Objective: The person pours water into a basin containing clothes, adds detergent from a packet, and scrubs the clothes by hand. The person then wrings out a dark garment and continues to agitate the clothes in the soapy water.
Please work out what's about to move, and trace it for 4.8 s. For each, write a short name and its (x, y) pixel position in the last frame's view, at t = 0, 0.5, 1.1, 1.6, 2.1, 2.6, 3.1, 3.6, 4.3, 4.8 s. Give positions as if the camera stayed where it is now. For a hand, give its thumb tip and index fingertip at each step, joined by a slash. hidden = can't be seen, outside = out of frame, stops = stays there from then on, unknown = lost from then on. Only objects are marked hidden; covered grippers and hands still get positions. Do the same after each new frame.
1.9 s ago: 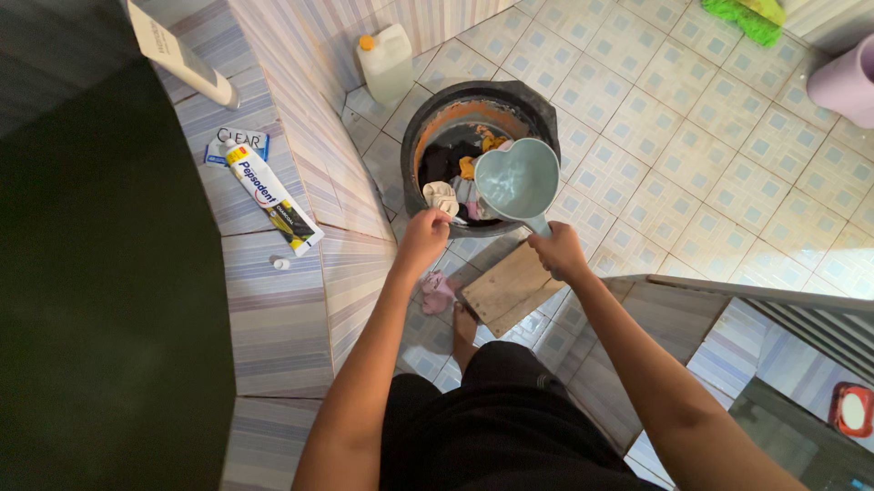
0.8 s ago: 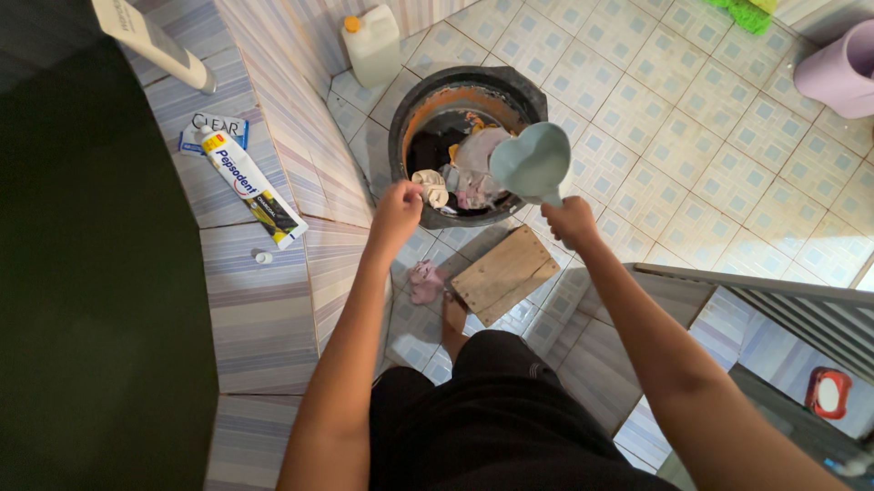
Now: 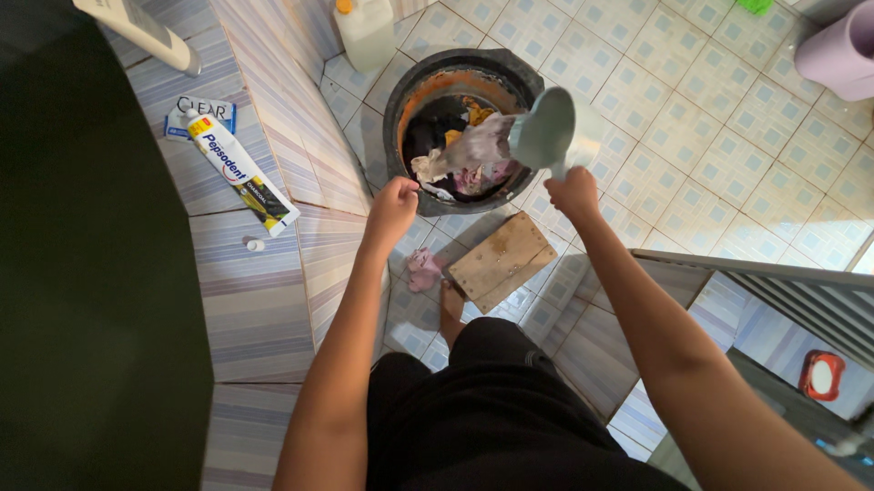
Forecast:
light blue heart-shaped water dipper: (553, 132) (597, 40) (363, 47) (198, 183) (279, 208) (232, 181) (49, 180) (272, 17) (462, 61) (443, 39)
left hand: (412, 192)/(415, 186) (413, 198)/(415, 192) (405, 148)/(432, 166) (230, 223)/(244, 223) (293, 222)/(304, 229) (260, 214)/(270, 226) (115, 230)/(111, 250) (302, 121)/(290, 146) (460, 105)/(461, 110) (456, 80)/(448, 79)
right hand: (547, 182)/(556, 192) (565, 130)/(591, 115) (400, 168)/(410, 129) (240, 209)/(224, 184) (251, 173)/(245, 159) (235, 184)/(231, 170) (253, 175)/(252, 157) (465, 74)/(473, 57) (572, 69)/(576, 64) (560, 89)/(561, 87)

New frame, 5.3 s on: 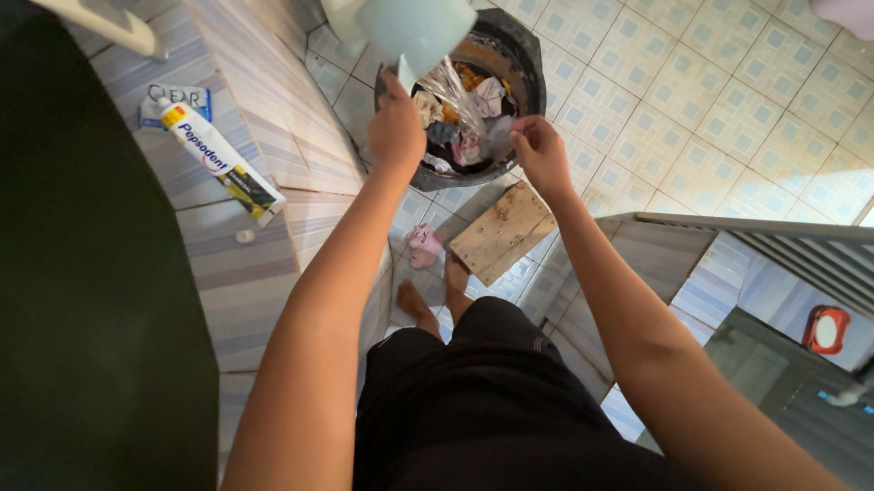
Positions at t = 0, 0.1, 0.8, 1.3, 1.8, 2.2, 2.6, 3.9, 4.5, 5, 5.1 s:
light blue heart-shaped water dipper: (417, 27) (423, 32) (289, 211) (199, 271) (289, 243) (220, 250) (39, 327) (573, 153) (566, 151) (631, 103) (644, 86)
left hand: (408, 113)/(380, 67) (410, 110)/(381, 63) (297, 319)/(312, 283) (235, 298)/(244, 296) (302, 260)/(311, 266) (247, 278)/(266, 295) (94, 361)/(123, 368) (433, 255)/(435, 268) (423, 215)/(427, 228) stops
right hand: (514, 134)/(515, 131) (507, 135)/(509, 130) (409, 187)/(413, 192) (216, 304)/(203, 291) (227, 271)/(219, 260) (220, 248)/(219, 240) (187, 243)/(184, 239) (578, 187)/(571, 201) (575, 182)/(570, 200) (603, 150)/(631, 147) (605, 141)/(637, 135)

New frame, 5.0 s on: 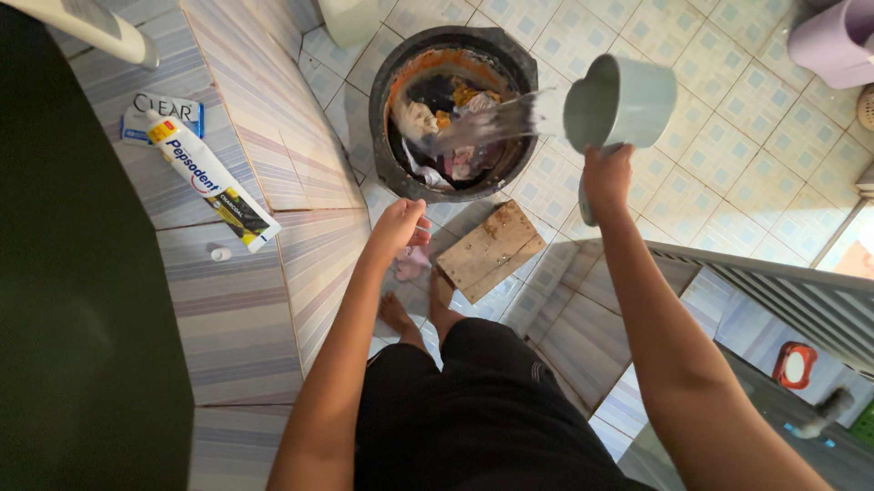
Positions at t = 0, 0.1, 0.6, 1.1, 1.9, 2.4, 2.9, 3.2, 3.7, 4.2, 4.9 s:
light blue heart-shaped water dipper: (619, 106) (632, 89) (602, 49) (319, 133) (239, 250) (215, 217) outside (145, 231) (503, 194) (600, 196) (601, 188)
left hand: (421, 201)/(421, 215) (418, 199)/(419, 213) (426, 201)/(427, 214) (320, 280)/(332, 220) (270, 262)/(277, 274) (239, 250)/(255, 268) outside/(31, 334) (178, 407)/(217, 373) (513, 272)/(504, 277) (451, 220)/(452, 229) (456, 220)/(456, 230)
right hand: (591, 147)/(616, 147) (595, 138)/(623, 135) (555, 122)/(593, 110) (339, 245)/(331, 230) (315, 191)/(314, 180) (296, 186)/(295, 175) (209, 250)/(214, 235) (241, 282)/(241, 310) (499, 252)/(502, 241) (614, 221)/(608, 237) (616, 211)/(616, 224)

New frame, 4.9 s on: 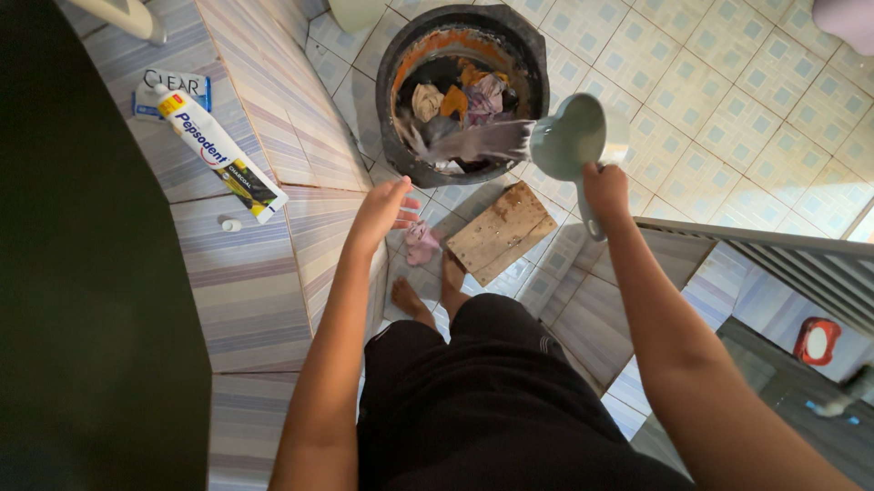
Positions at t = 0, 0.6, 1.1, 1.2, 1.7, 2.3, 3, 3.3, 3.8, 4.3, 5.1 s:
light blue heart-shaped water dipper: (575, 139) (605, 117) (612, 84) (615, 71) (463, 45) (92, 331) (157, 248) stops
colorful Daia detergent packet: hidden hidden hidden hidden hidden outside outside outside (273, 423) (434, 300) (416, 219)
left hand: (405, 179)/(412, 192) (408, 181)/(413, 194) (411, 181)/(416, 195) (406, 186)/(411, 200) (357, 222)/(367, 225) (151, 395)/(167, 389) (103, 476)/outside (131, 449)/(112, 437) (318, 344)/(302, 323) (428, 265)/(424, 262) (397, 213)/(394, 214)
right hand: (591, 163)/(595, 178) (611, 145)/(624, 154) (589, 131)/(617, 125) (583, 127)/(617, 119) (467, 120)/(485, 114) (150, 356)/(170, 314) (141, 358)/(133, 351) (182, 365)/(178, 353) (377, 300)/(380, 275) (543, 366)/(557, 337) (583, 327)/(583, 300)

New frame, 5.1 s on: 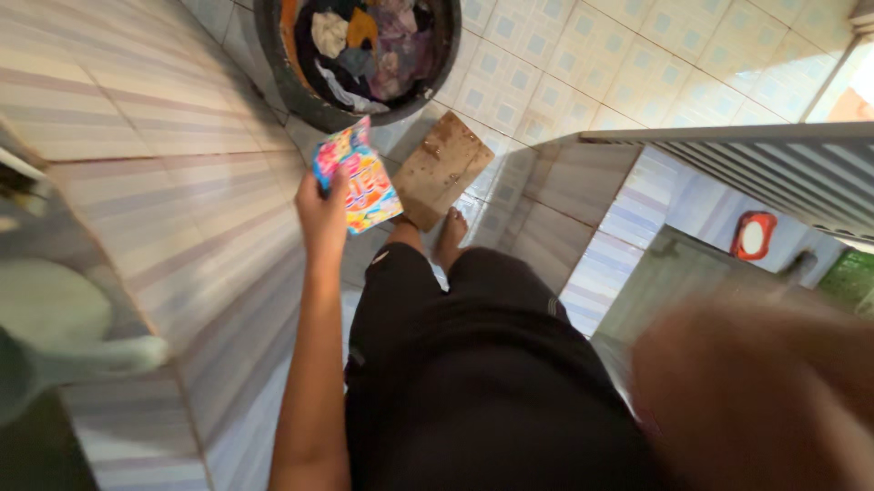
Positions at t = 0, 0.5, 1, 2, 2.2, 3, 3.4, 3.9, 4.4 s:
colorful Daia detergent packet: (358, 177) (322, 182) (333, 225) (393, 230) (382, 204) (339, 102) (329, 119) (338, 146) (291, 96)
left hand: (343, 171)/(341, 172) (333, 160)/(326, 149) (342, 184)/(328, 175) (378, 195)/(368, 188) (379, 183)/(367, 175) (354, 84)/(353, 74) (336, 64)/(335, 64) (319, 51)/(315, 53) (293, 6)/outside
right hand: (590, 279)/(584, 243) (449, 107)/(454, 110) (438, 141)/(446, 140) (444, 156)/(452, 154) (434, 150)/(430, 134) (375, 81)/(372, 72) (356, 65)/(357, 63) (353, 43)/(351, 35) outside

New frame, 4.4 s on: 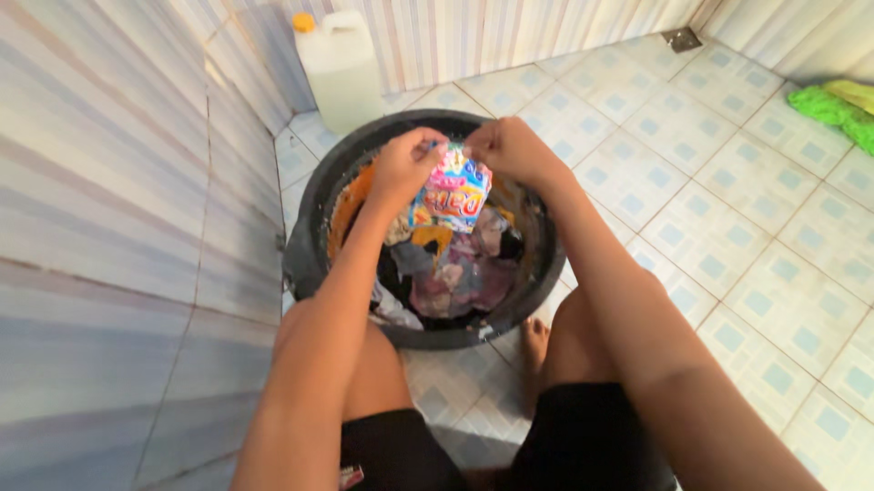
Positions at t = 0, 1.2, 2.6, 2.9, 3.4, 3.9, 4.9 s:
colorful Daia detergent packet: (455, 187) (439, 157) (459, 179) (464, 180) (456, 187) (447, 157) (458, 156)
left hand: (442, 153)/(440, 144) (440, 133)/(435, 112) (449, 130)/(445, 127) (450, 138)/(440, 137) (441, 125)/(440, 143) (422, 101)/(418, 100) (453, 124)/(451, 127)
right hand: (467, 158)/(465, 152) (454, 139)/(453, 93) (453, 135)/(462, 129) (463, 138)/(457, 132) (461, 139)/(453, 137) (479, 129)/(482, 121) (466, 134)/(472, 136)

